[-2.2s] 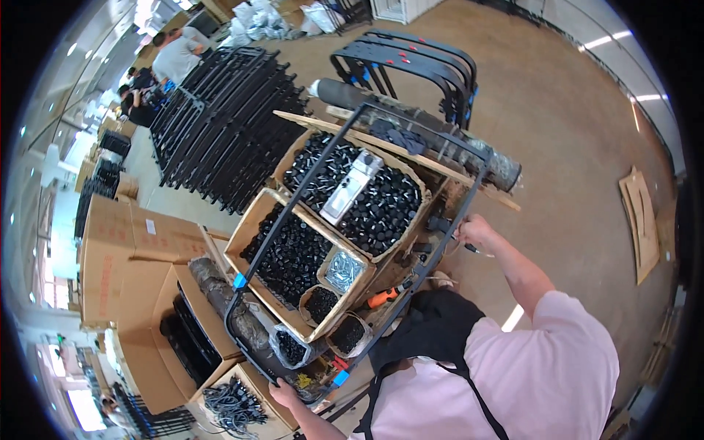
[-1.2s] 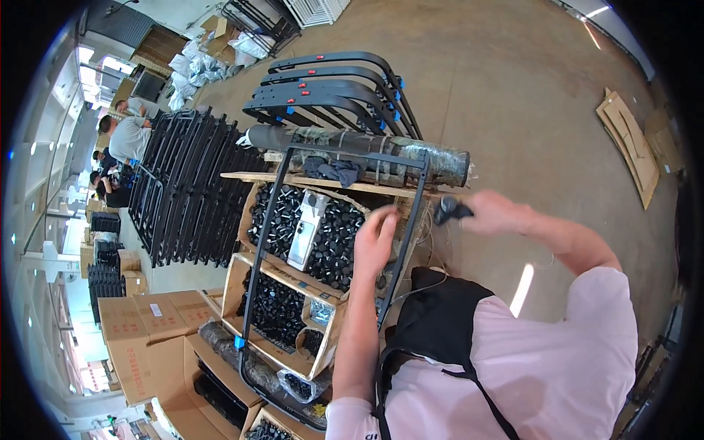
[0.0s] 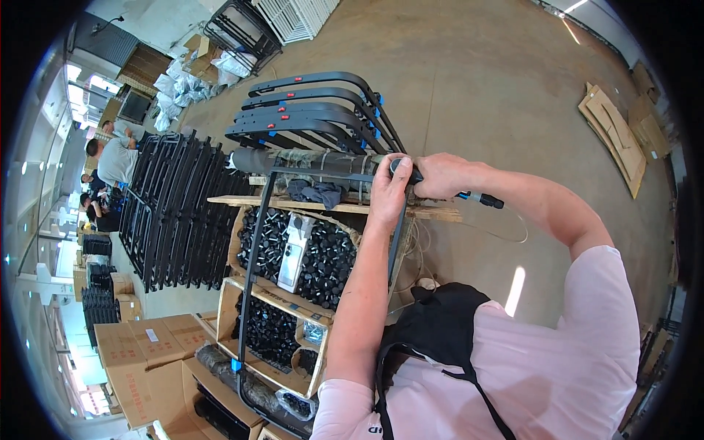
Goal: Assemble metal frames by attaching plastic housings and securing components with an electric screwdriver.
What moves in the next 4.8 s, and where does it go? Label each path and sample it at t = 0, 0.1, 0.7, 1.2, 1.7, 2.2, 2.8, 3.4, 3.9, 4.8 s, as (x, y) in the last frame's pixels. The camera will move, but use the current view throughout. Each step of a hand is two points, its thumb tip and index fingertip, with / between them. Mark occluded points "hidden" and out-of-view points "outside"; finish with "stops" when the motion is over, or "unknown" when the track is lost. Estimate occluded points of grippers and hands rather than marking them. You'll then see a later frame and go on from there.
black pneumatic drill with air hose: (414, 174) (415, 174) (413, 164) (287, 152) (244, 154) (248, 154) (260, 149) (217, 261) (215, 284) (218, 282)
left hand: (406, 160)/(410, 160) (409, 160)/(412, 160) (408, 148)/(413, 152) (273, 139)/(282, 140) (233, 143)/(241, 144) (235, 144)/(243, 145) (237, 139)/(246, 140) (201, 254)/(209, 252) (199, 278)/(208, 275) (204, 278)/(212, 273)
right hand: (425, 193)/(435, 193) (426, 193)/(435, 194) (430, 187)/(433, 184) (295, 166)/(308, 167) (254, 160)/(260, 161) (255, 161)/(264, 161) (262, 160)/(265, 160) (226, 269)/(235, 262) (226, 290)/(233, 281) (232, 290)/(238, 285)

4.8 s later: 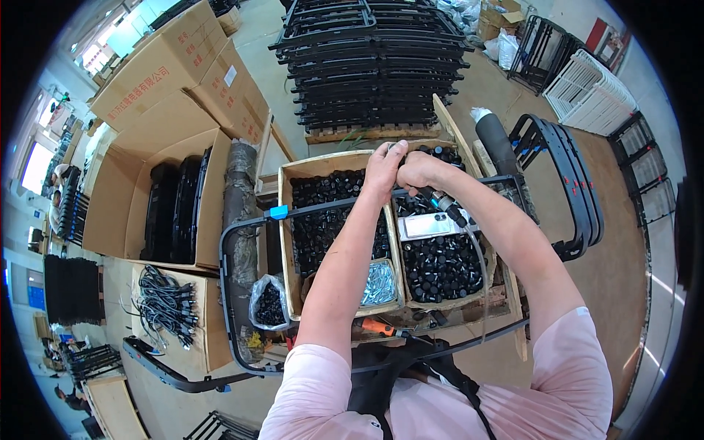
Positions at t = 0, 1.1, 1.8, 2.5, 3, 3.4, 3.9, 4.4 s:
black pneumatic drill with air hose: (403, 163) (465, 300) (445, 370) (442, 374) (441, 373) (439, 377) (440, 377) (433, 373)
left hand: (402, 143)/(407, 149) (475, 281)/(473, 280) (456, 360)/(452, 354) (451, 370)/(444, 363) (452, 371)/(442, 363) (451, 372)/(444, 363) (452, 376)/(444, 367) (444, 369)/(438, 361)
right hand: (403, 185)/(408, 189) (460, 321)/(471, 328) (447, 387)/(453, 378) (441, 388)/(446, 374) (442, 388)/(447, 371) (438, 391)/(447, 380) (444, 380)/(449, 379) (442, 378)/(446, 372)

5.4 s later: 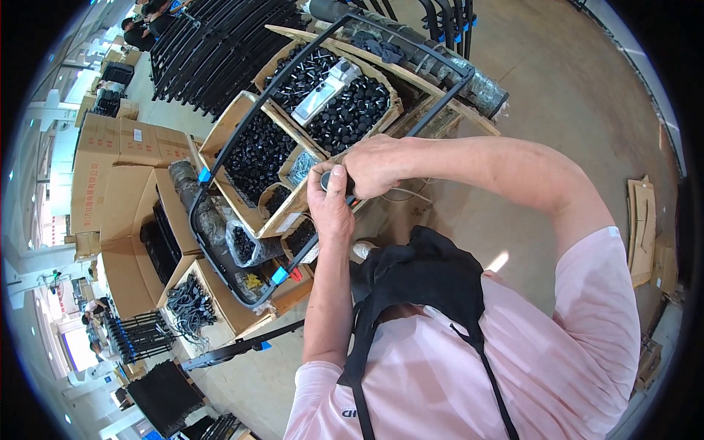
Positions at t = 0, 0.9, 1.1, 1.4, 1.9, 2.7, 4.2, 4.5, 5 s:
black pneumatic drill with air hose: (345, 184) (361, 183) (360, 178) (357, 172) (291, 176) (248, 210) stops
left hand: (334, 167)/(333, 166) (357, 171)/(352, 172) (358, 168)/(354, 168) (356, 161)/(353, 164) (278, 175)/(268, 176) (234, 199)/(244, 208) (234, 191)/(238, 204) stops
right hand: (366, 190)/(381, 186) (376, 192)/(380, 186) (378, 192)/(378, 184) (378, 189)/(376, 179) (309, 195)/(294, 161) (260, 215)/(242, 198) (252, 210)/(239, 195) (253, 212)/(242, 201) (254, 214)/(244, 201)

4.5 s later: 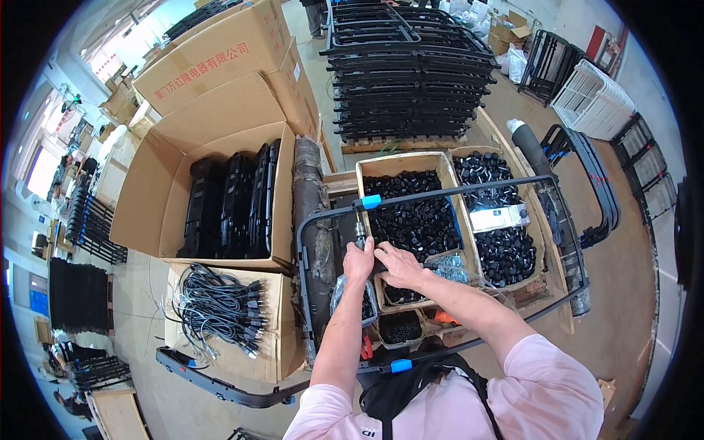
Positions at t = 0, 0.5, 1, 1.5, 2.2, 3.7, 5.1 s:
black pneumatic drill with air hose: (374, 261) (375, 263) (387, 266) (392, 263) (389, 258) (390, 257) (414, 362)
left hand: (371, 237)/(355, 248) (375, 241)/(356, 251) (386, 248)/(366, 254) (387, 244)/(369, 251) (386, 240)/(367, 246) (387, 238)/(366, 243) (413, 349)/(409, 351)
right hand: (383, 276)/(380, 257) (383, 279)/(381, 259) (395, 284)/(396, 257) (400, 279)/(398, 250) (399, 274)/(397, 244) (397, 273)/(393, 252) (428, 382)/(426, 361)

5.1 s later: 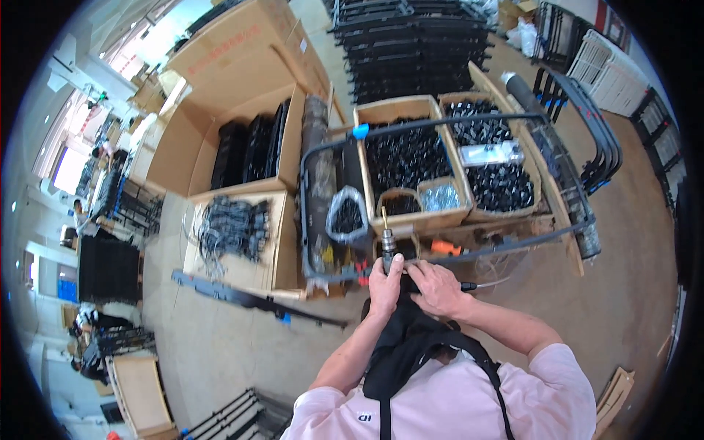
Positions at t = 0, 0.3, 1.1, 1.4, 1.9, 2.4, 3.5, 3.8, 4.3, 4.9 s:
black pneumatic drill with air hose: (398, 272) (393, 324) (385, 322) (384, 319) (383, 319) (380, 321) (395, 321) (394, 317) (395, 314) (394, 321)
left hand: (396, 257)/(396, 265) (389, 313)/(390, 318) (378, 307)/(378, 316) (378, 304)/(379, 313) (376, 301)/(377, 312) (376, 307)/(378, 316) (392, 305)/(391, 313) (392, 301)/(389, 308) (392, 297)/(389, 304) (392, 305)/(392, 311)
right hand: (414, 296)/(407, 266) (411, 345)/(402, 320) (394, 345)/(394, 315) (394, 342)/(394, 309) (394, 338)/(392, 323) (392, 345)/(392, 328) (406, 342)/(408, 311) (407, 340)/(409, 304) (407, 334)/(405, 314) (407, 341)/(405, 325)

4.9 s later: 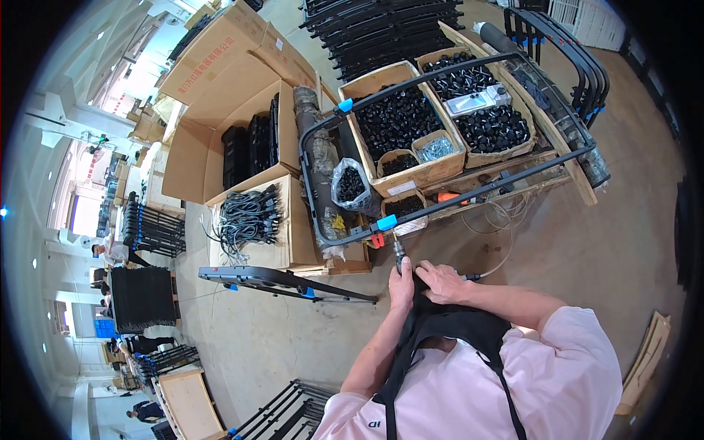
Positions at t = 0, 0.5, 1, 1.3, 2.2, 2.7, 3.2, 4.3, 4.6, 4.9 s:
black pneumatic drill with air hose: (412, 276) (428, 289) (518, 236) (531, 192) (545, 158) stops
black threaded knob: hidden hidden hidden hidden (484, 92) (500, 52) (506, 52) stops
black threaded knob: hidden hidden hidden hidden hidden (509, 134) (554, 141) (590, 157) stops
left hand: (405, 258)/(409, 266) (422, 268)/(425, 279) (484, 210)/(484, 210) (499, 150)/(496, 150) (489, 93)/(485, 90) (504, 53)/(499, 48) (507, 54)/(508, 49) stops
right hand: (427, 293)/(422, 276) (443, 300)/(438, 276) (515, 247)/(525, 232) (535, 204)/(541, 185) (514, 140)/(513, 139) (515, 139)/(511, 136) (554, 146)/(549, 139) (591, 164)/(590, 153) (590, 162)/(590, 153) (588, 157)/(591, 155)

